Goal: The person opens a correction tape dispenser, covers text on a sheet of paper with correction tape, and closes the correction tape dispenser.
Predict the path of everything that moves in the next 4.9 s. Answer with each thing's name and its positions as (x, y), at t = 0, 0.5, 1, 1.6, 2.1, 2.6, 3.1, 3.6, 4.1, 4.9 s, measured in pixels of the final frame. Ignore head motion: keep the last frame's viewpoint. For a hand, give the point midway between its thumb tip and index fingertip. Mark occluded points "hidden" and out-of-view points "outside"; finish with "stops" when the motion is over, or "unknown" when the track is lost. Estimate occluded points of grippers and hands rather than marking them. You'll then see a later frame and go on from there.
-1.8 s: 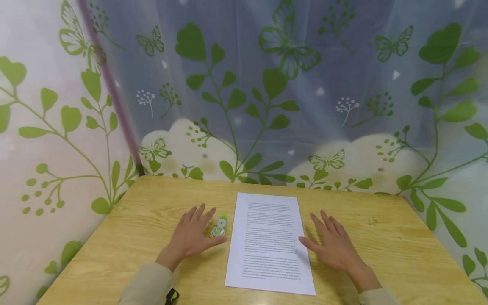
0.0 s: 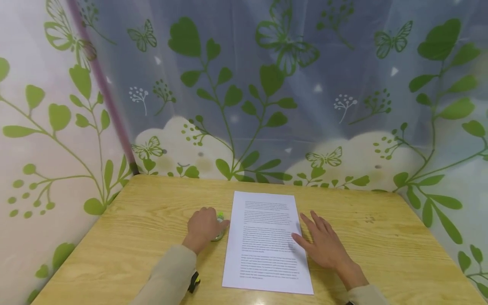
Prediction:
green correction tape dispenser: (220, 225) (219, 225) (219, 228) (224, 206) (230, 203) (242, 207) (256, 213) (267, 218) (271, 219) (275, 214)
left hand: (223, 221) (222, 219) (221, 218) (225, 202) (226, 193) (234, 199) (247, 207) (257, 210) (263, 213) (254, 203)
right hand: (295, 220) (295, 221) (296, 221) (299, 217) (301, 212) (293, 209) (285, 208) (279, 206) (276, 207) (281, 204)

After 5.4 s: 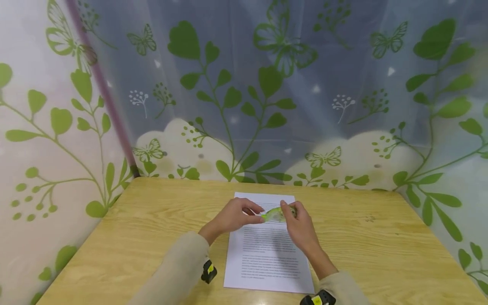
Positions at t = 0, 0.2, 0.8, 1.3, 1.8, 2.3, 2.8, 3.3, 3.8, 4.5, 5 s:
green correction tape dispenser: (276, 214) (277, 215) (276, 218) (273, 222) (280, 217) (285, 218) (287, 219) (289, 220) (283, 212) (266, 208) (260, 203)
left hand: (263, 213) (265, 215) (264, 225) (269, 228) (246, 211) (239, 214) (238, 218) stops
right hand: (282, 203) (282, 204) (282, 207) (280, 209) (284, 206) (289, 207) (292, 208) (295, 208) (287, 200) (261, 202) (255, 197)

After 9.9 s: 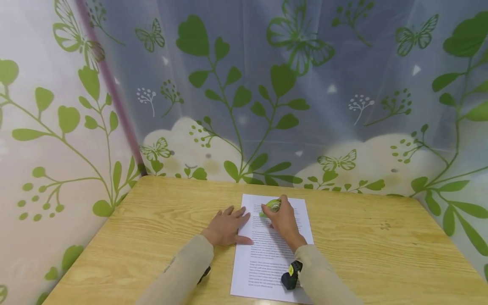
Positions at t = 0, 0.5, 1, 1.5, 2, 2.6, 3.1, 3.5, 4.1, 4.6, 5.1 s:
green correction tape dispenser: (273, 206) (276, 207) (279, 207) (283, 208) (286, 208) (290, 209) (294, 209) (296, 209) (301, 210) (304, 210) (308, 210)
right hand: (267, 202) (270, 202) (273, 203) (277, 203) (280, 204) (284, 204) (287, 204) (290, 205) (295, 205) (297, 206) (300, 206)

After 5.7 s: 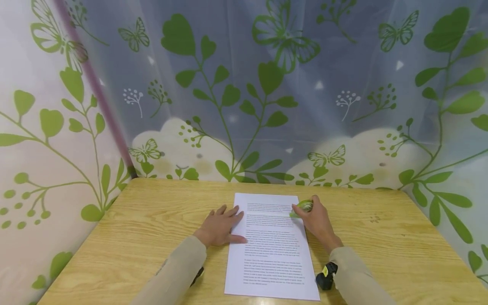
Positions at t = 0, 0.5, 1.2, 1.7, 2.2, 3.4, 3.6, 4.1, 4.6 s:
green correction tape dispenser: (303, 207) (306, 207) (302, 199) (265, 205) (261, 207) (259, 205) (259, 205) (262, 205) (263, 205)
right hand: (297, 202) (299, 203) (301, 191) (261, 198) (257, 202) (254, 200) (255, 201) (257, 201) (259, 202)

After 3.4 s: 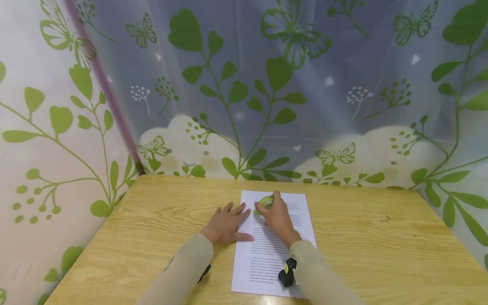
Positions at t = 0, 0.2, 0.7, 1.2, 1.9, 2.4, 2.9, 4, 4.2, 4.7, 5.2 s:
green correction tape dispenser: (265, 203) (265, 203) (269, 203) (270, 204) (273, 204) (276, 205) (277, 205) (284, 205) (286, 206) (290, 206) (294, 206)
right hand: (261, 199) (261, 199) (264, 199) (265, 200) (268, 201) (270, 201) (271, 201) (278, 202) (280, 202) (284, 203) (287, 202)

